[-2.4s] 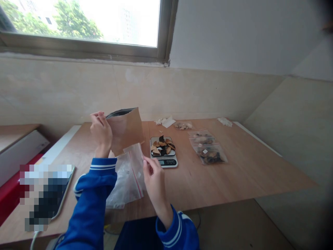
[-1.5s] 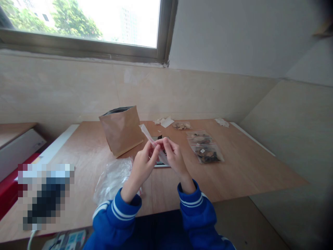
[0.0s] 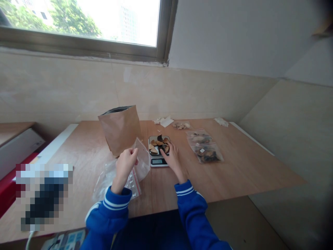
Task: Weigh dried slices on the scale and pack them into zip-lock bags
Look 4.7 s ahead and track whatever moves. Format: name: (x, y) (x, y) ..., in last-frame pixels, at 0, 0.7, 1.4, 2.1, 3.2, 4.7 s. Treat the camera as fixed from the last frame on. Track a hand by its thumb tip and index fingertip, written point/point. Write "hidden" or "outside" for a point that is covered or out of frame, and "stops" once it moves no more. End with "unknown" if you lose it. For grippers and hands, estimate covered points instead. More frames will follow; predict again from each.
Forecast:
clear zip-lock bag: (140, 160) (146, 160) (145, 161) (144, 162) (144, 161) (132, 159)
small bunch of dried slices: (164, 148) (171, 145) (151, 158) (147, 163) (146, 163) hidden
handful of dried slices: (156, 145) (156, 145) (156, 145) (156, 144) (160, 142) (136, 160)
left hand: (136, 150)/(136, 161) (142, 152)/(144, 159) (141, 153)/(144, 160) (139, 154)/(142, 162) (139, 154)/(140, 163) (118, 157)/(126, 164)
right hand: (162, 150)/(167, 142) (173, 146)/(172, 144) (152, 156)/(145, 156) (155, 143)/(153, 139) (157, 140)/(157, 142) (156, 156)/(149, 153)

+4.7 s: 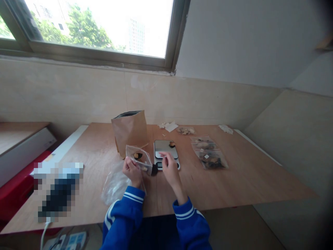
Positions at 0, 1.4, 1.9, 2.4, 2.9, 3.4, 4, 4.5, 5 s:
clear zip-lock bag: (140, 160) (142, 159) (142, 158) (143, 158) (159, 159) (161, 165) stops
handful of dried slices: (144, 161) (140, 158) (141, 160) (142, 159) (158, 161) (161, 166) (163, 167) stops
dark dried slice: (172, 144) (172, 144) (159, 136) hidden hidden hidden hidden hidden hidden
left hand: (127, 157)/(134, 165) (133, 156)/(138, 166) (134, 156)/(138, 165) (133, 156)/(138, 165) (142, 154)/(140, 151) (149, 154)/(151, 157) (149, 154)/(149, 157) (149, 155)/(150, 157) (152, 155)/(152, 158)
right hand: (163, 159)/(156, 155) (174, 145)/(171, 141) (159, 139)/(159, 139) (151, 162)/(153, 150) (169, 153)/(164, 154) (174, 156)/(170, 156) (179, 156)/(173, 156) stops

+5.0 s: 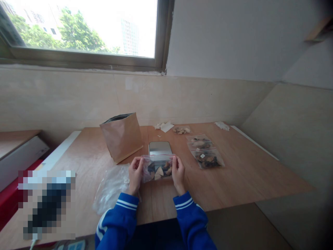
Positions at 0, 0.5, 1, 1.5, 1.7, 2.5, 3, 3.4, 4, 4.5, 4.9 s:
left hand: (144, 159)/(145, 161) (144, 159)/(145, 160) (143, 159)/(144, 160) (144, 159)/(145, 161) (145, 159)/(146, 160) (147, 160)/(148, 161) (147, 161)/(147, 161) (148, 161)/(148, 161) (149, 162)/(150, 162) (150, 162)/(150, 162) (152, 163)/(152, 164)
right hand: (174, 157)/(170, 159) (168, 159)/(166, 159) (169, 159)/(167, 158) (170, 159)/(167, 158) (170, 158)/(167, 157) (170, 158)/(167, 158) (166, 160)/(165, 159) (167, 160)/(166, 160) (164, 161)/(163, 161) (162, 162)/(161, 163) (162, 163)/(161, 165)

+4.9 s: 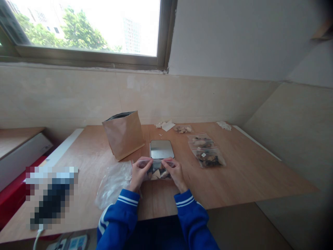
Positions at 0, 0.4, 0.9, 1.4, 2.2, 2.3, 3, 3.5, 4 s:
clear zip-lock bag: (157, 169) (157, 170) (157, 170) (157, 171) (157, 171) (158, 171) (204, 166) (214, 170) (214, 170)
handful of dried slices: (157, 174) (157, 174) (157, 174) (157, 175) (157, 174) (157, 173) (205, 171) (214, 172) (214, 172)
left hand: (153, 161)/(153, 162) (155, 163)/(155, 164) (156, 163)/(156, 164) (157, 164)/(156, 165) (151, 159)/(155, 165) (147, 156)/(154, 165) (150, 158)/(157, 166) (128, 143)/(131, 140) (120, 126)/(121, 124)
right hand: (163, 161)/(162, 163) (161, 163)/(160, 164) (158, 165)/(159, 165) (158, 165)/(158, 165) (165, 160)/(161, 165) (170, 159)/(163, 167) (220, 155)/(213, 165) (224, 157)/(227, 155) (181, 167)/(177, 157)

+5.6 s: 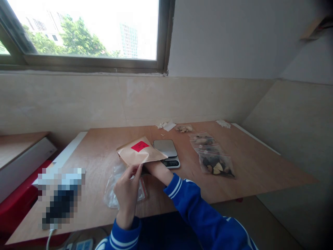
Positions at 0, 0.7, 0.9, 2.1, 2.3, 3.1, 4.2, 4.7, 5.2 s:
brown kraft paper pouch: (139, 152) (143, 148) (144, 147) (145, 141) (148, 139) (144, 136) stops
handful of dried slices: hidden hidden hidden (156, 146) (160, 141) (167, 146) (166, 148) (165, 149) (163, 149)
left hand: (140, 167)/(139, 168) (136, 155)/(136, 157) (138, 154)/(138, 155) (142, 144)/(141, 146) (143, 140)/(142, 143) (136, 133)/(134, 137) (137, 136)/(136, 139) stops

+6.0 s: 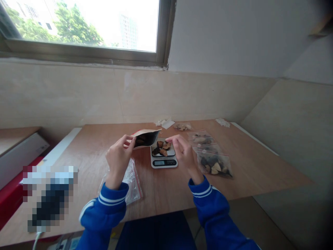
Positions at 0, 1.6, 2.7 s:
brown kraft paper pouch: (143, 139) (133, 146) (134, 141)
left hand: (135, 139)/(133, 142) (130, 157)/(126, 157) (136, 145)/(133, 146)
right hand: (173, 141)/(164, 142) (138, 158)/(129, 155) (185, 134)/(180, 134)

